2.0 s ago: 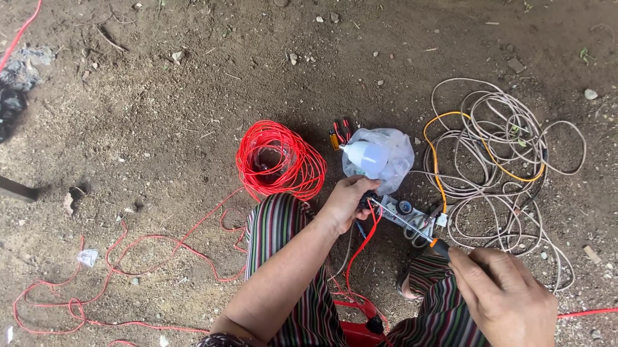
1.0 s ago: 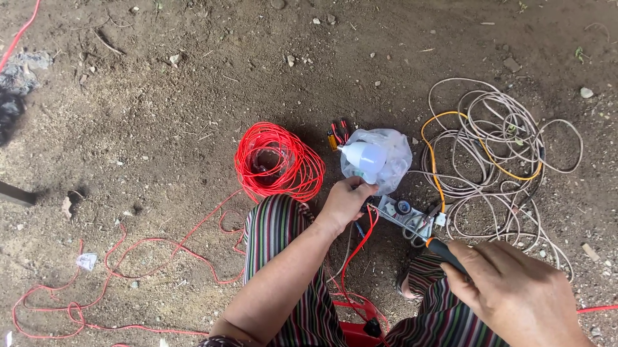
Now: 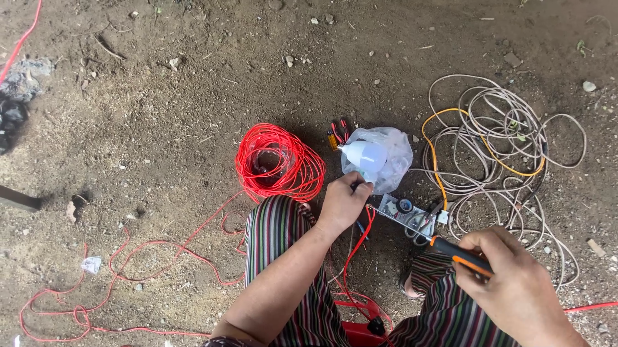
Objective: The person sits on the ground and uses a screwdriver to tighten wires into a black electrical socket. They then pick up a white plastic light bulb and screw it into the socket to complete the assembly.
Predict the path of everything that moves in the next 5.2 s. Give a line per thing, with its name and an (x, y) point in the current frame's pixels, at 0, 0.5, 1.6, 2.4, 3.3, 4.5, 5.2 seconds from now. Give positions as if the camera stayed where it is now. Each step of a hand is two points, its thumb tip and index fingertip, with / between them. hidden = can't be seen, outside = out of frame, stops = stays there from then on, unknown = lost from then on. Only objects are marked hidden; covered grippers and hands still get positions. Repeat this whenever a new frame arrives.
screwdriver with black and orange handle: (433, 241) (424, 247) (423, 243) (420, 252) (449, 244) (432, 240) (405, 285)
black bulb socket: (357, 189) (353, 187) (350, 185) (354, 188) (353, 183) (375, 158) (358, 160)
red electrical wire: (351, 254) (350, 253) (350, 252) (349, 255) (359, 249) (382, 240) (358, 251)
left hand: (367, 185)/(365, 192) (363, 183)/(363, 190) (359, 182)/(360, 187) (363, 186)/(362, 192) (365, 179)/(360, 185) (376, 176)/(380, 177) (353, 163)/(372, 165)
right hand: (458, 266)/(464, 250) (442, 270)/(458, 253) (431, 260)/(442, 240) (433, 268)/(432, 257) (451, 270)/(465, 255) (409, 254)/(415, 247) (381, 322)/(387, 306)

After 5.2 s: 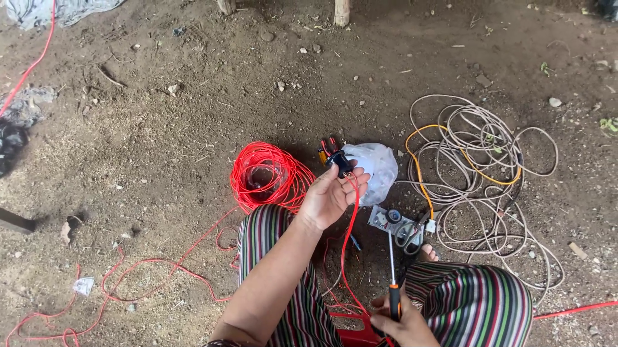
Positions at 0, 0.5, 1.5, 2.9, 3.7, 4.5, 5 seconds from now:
screwdriver with black and orange handle: (394, 284) (370, 210) (403, 193) (393, 207) (390, 239) stops
black bulb socket: (341, 164) (327, 156) (371, 186) (371, 199) (371, 202) (368, 207) (371, 209)
red electrical wire: (345, 246) (348, 246) (358, 253) (364, 256) (364, 255) (356, 257) (359, 259)
left hand: (336, 166)/(354, 168) (322, 158)/(343, 157) (372, 181)/(363, 188) (368, 180)/(366, 189) (373, 189)/(366, 195) stops
right hand: (371, 319)/(377, 305) (340, 230)/(358, 228) (371, 209)/(393, 196) (378, 209)/(392, 211) (388, 202)/(387, 192) (367, 217)/(378, 201) (367, 220)/(384, 201)

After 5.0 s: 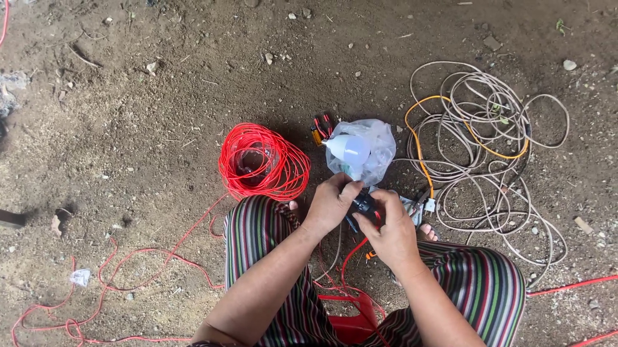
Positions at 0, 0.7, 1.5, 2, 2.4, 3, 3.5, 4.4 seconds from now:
left hand: (361, 182)/(356, 191) (359, 180)/(355, 189) (363, 184)/(359, 191) (360, 181)/(356, 187) (360, 181)/(358, 188) (361, 181)/(357, 189) (360, 182)/(358, 191) (375, 200)/(362, 183)
right hand: (356, 216)/(376, 194) (356, 211)/(371, 193) (362, 210)/(367, 213) (358, 214)/(372, 194) (353, 220)/(371, 191) (352, 215)/(370, 198) (378, 197)/(359, 207) (376, 200)/(363, 208)

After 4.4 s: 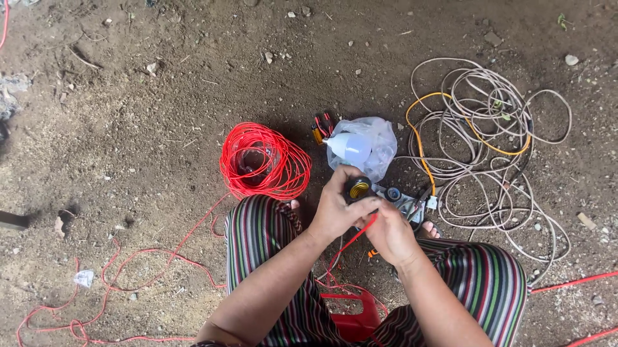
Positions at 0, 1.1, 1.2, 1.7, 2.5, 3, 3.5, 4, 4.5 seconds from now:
black bulb socket: (358, 191) (360, 251) (359, 252) (275, 159) (278, 142) (290, 148) (296, 147) (317, 181) (329, 191)
white plastic light bulb: (349, 147) (349, 147) (349, 147) (349, 147) (349, 147) (344, 142) (351, 121) (416, 146) (410, 170)
red electrical wire: (346, 246) hidden hidden (303, 256) (302, 198) (298, 171) (316, 187) (312, 246) (313, 260)
left hand: (376, 198)/(363, 181) (378, 275)/(385, 254) (374, 279)/(390, 254) (290, 159)/(287, 150) (272, 146)/(283, 142) (279, 149)/(292, 144) (283, 144)/(293, 151) (313, 167)/(315, 184) (332, 177)/(334, 186)
right hand: (377, 197)/(363, 206) (361, 267)/(356, 228) (357, 267)/(351, 239) (436, 190)/(433, 184) (350, 173)/(357, 163) (347, 158)/(353, 127) (361, 126)/(372, 102) (465, 161)/(461, 91) (449, 200)/(453, 119)

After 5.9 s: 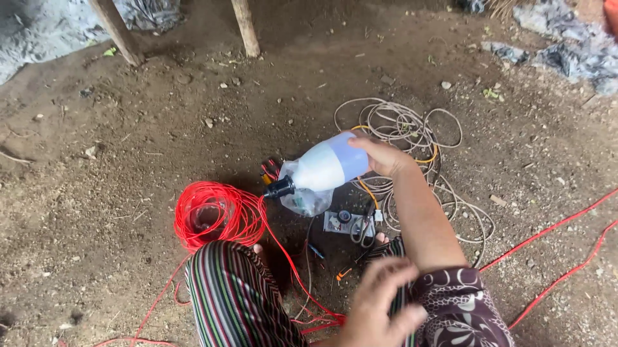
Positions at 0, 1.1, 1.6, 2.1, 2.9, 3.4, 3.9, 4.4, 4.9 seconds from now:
black bulb socket: (280, 188) (282, 184) (271, 197) (277, 191) (279, 195) (285, 192) (284, 200) (293, 199) (295, 212)
white plastic light bulb: (330, 164) (337, 161) (320, 171) (329, 171) (330, 172) (337, 170) (335, 179) (338, 173) (338, 179)
red electrical wire: (293, 265) (290, 267) (280, 275) (286, 271) (286, 272) (288, 271) (279, 263) (294, 260) (283, 265)
right hand: (349, 140)/(341, 133) (349, 134)/(348, 126) (335, 145)/(335, 138) (350, 149)/(339, 144) (344, 151)/(338, 143) (352, 149)/(349, 142) (356, 163)/(345, 147) (359, 162)/(351, 140) (370, 201)/(351, 153)

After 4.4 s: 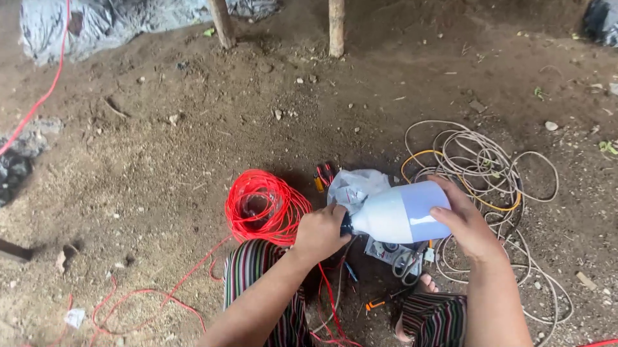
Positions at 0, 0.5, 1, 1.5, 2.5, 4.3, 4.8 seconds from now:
black bulb socket: (345, 224) (344, 239) (339, 239) (335, 221) (333, 220) (344, 223) (343, 226)
white plastic light bulb: (404, 214) (406, 227) (396, 229) (388, 219) (385, 214) hidden hidden
red electrical wire: (329, 289) (317, 293) (318, 288) (330, 293) (329, 294) (319, 293) (315, 306)
left hand: (350, 238)/(340, 214) (343, 258)/(351, 245) (341, 255)/(347, 232) (343, 232)/(334, 209) (341, 228)/(336, 212) (338, 225)/(340, 219) (331, 224)/(340, 218)
right hand: (434, 210)/(429, 179) (437, 261)/(428, 199) (423, 243)/(422, 191) (424, 249)/(422, 186) (421, 248)/(424, 180) unknown

